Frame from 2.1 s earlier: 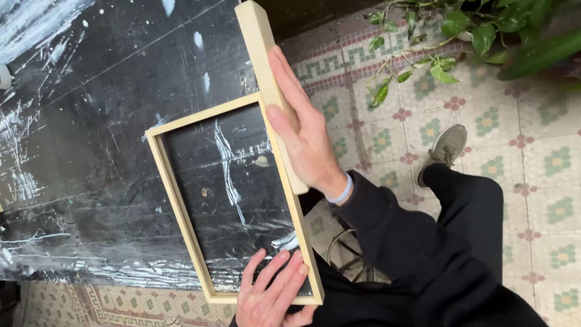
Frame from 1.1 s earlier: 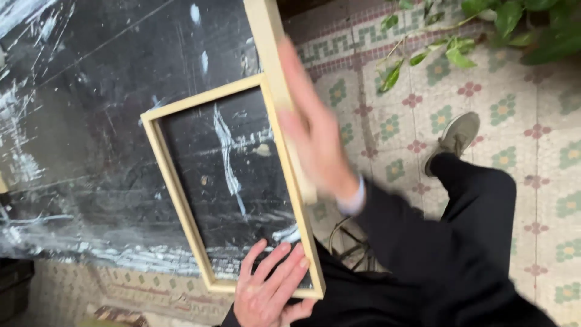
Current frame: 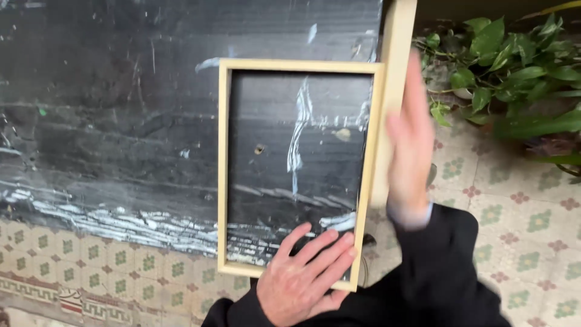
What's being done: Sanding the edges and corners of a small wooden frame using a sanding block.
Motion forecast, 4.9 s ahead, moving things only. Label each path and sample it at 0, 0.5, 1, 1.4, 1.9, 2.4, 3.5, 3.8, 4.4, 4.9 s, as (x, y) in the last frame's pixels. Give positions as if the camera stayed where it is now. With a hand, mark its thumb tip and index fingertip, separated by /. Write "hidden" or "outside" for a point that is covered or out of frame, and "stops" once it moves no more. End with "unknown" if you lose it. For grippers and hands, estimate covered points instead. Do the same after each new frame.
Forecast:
long pale sanding block: (392, 95) (392, 62) (394, 94) (395, 91) (381, 124) (379, 151) (374, 230) (382, 128) (376, 127) (385, 187)
rectangular wooden frame: (295, 171) (297, 168) (297, 170) (297, 168) (296, 164) (294, 167) (297, 160) (293, 159) (294, 160) (299, 164)
right hand: (392, 111)/(411, 61) (397, 81)/(420, 34) (395, 105)/(419, 54) (397, 103)/(420, 57) (389, 119)/(407, 82) (381, 157)/(399, 117) (366, 240)/(394, 193) (379, 131)/(399, 85) (369, 143)/(396, 97) (380, 204)/(408, 159)

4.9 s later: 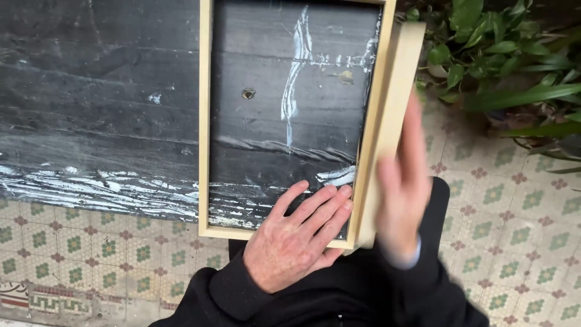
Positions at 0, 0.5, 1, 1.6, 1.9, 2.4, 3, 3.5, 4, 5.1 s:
long pale sanding block: (389, 134) (385, 87) outside (378, 217) (372, 200) (372, 197) (373, 137) (357, 221) (424, 92) (421, 202)
rectangular wooden frame: (289, 118) (282, 115) (287, 121) (277, 138) (280, 134) (284, 130) (281, 127) (282, 124) (282, 117) (284, 126)
left hand: (337, 253)/(347, 202) (334, 252)/(346, 201) (337, 252)/(350, 204) (325, 242)/(337, 217) (328, 233)/(341, 210) (334, 254)/(344, 205) (334, 255)/(345, 203) (334, 253)/(340, 208) (335, 254)/(347, 202) (377, 107)/(342, 91)
right hand: (384, 152)/(412, 104) (378, 111)/(403, 61) outside (391, 220)/(392, 183) (372, 204)/(389, 159) (370, 191)/(389, 149) (364, 150)/(376, 103) (352, 237)/(359, 208) (420, 101)/(446, 64) (422, 200)/(436, 167)

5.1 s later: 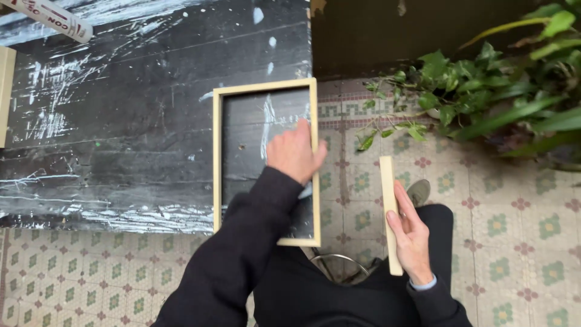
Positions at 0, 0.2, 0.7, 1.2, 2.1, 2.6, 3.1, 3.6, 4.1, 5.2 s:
long pale sanding block: (390, 215) (404, 220) (381, 223) (335, 229) (331, 191) (328, 216) (328, 237) (328, 240) (327, 240) (323, 137)
rectangular wooden frame: (267, 163) (277, 182) (249, 187) (247, 184) (245, 180) (245, 182) (242, 183) (246, 185) (246, 187) (254, 183)
left hand: (327, 144)/(303, 138) (331, 175)/(318, 165) (256, 247)/(264, 235) (262, 246)/(263, 231) (308, 246)/(316, 211) (309, 249)/(313, 213) (307, 247)/(313, 212) (309, 249)/(315, 213) stops
right hand: (389, 213)/(397, 185) (401, 217)/(412, 189) (377, 223)/(388, 192) (335, 235)/(347, 202) (328, 202)/(342, 171) (323, 228)/(339, 191) (325, 243)/(340, 209) (327, 235)/(341, 202) (327, 231)/(340, 198) (322, 145)/(334, 114)

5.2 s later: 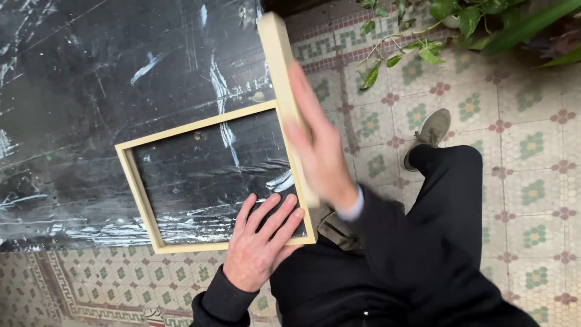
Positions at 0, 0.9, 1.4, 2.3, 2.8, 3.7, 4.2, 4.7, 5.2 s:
long pale sanding block: (289, 109) (289, 103) (303, 171) (314, 218) (321, 217) (319, 234) (323, 247) (318, 233) (309, 205)
rectangular wooden frame: (219, 182) (195, 190) (196, 191) (190, 187) (194, 187) (200, 184) (202, 183) (197, 184) (196, 185)
right hand: (289, 121)/(297, 72) (280, 111)/(295, 54) (297, 172)/(311, 122) (312, 222)/(328, 173) (318, 218)/(337, 174) (318, 242)/(333, 195) (322, 258)/(319, 224) (319, 247)/(309, 219) (312, 228)/(311, 189)

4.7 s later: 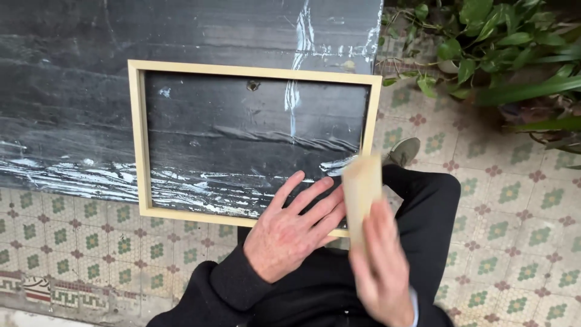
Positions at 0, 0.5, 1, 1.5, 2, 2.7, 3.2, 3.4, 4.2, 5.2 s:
long pale sanding block: (368, 232) (370, 202) (384, 141) (379, 128) (419, 183) (447, 209) (449, 213) (450, 219) (427, 214) (425, 217)
rectangular wooden frame: (252, 147) (254, 148) (256, 151) (251, 150) (261, 152) (320, 160) (287, 166) (321, 209) (232, 103) (202, 95)
left hand: (329, 239)/(348, 199) (331, 238)/(350, 198) (331, 239)/(352, 197) (326, 241)/(348, 198) (332, 242)/(347, 206) (410, 82)/(418, 8) (374, 145)/(341, 145) (388, 226)/(362, 223) (278, 206)/(302, 148) (284, 164)/(241, 127)
right hand: (359, 246)/(367, 216) (364, 225)/(382, 186) (376, 161)/(403, 115) (372, 161)/(378, 119) (416, 187)/(432, 156) (441, 209)/(458, 180) (447, 220)/(465, 185) (446, 222)/(463, 189) (422, 219)/(436, 187) (420, 218)/(434, 186)

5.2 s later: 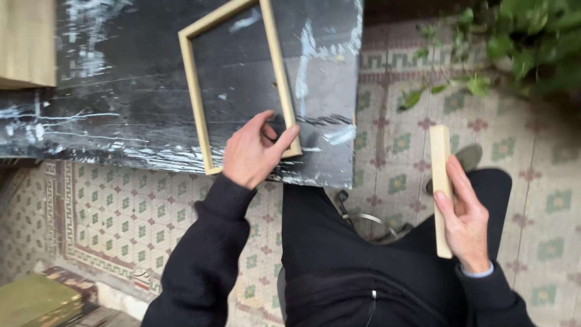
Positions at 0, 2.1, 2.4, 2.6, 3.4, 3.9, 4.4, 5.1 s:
long pale sanding block: (443, 191) hidden hidden (446, 148) (349, 150) (337, 145) (336, 165) (317, 150)
rectangular wooden frame: (241, 89) (106, 62) (106, 62) (106, 62) hidden hidden hidden hidden
rectangular wooden frame: hidden outside (184, 73) (249, 112) (246, 107) (256, 112) (257, 111) (253, 109)
left hand: (298, 135)/(270, 114) outside (166, 160)/(159, 147) (221, 178)/(219, 167) (285, 174)/(290, 157) (294, 171)/(296, 160) stops

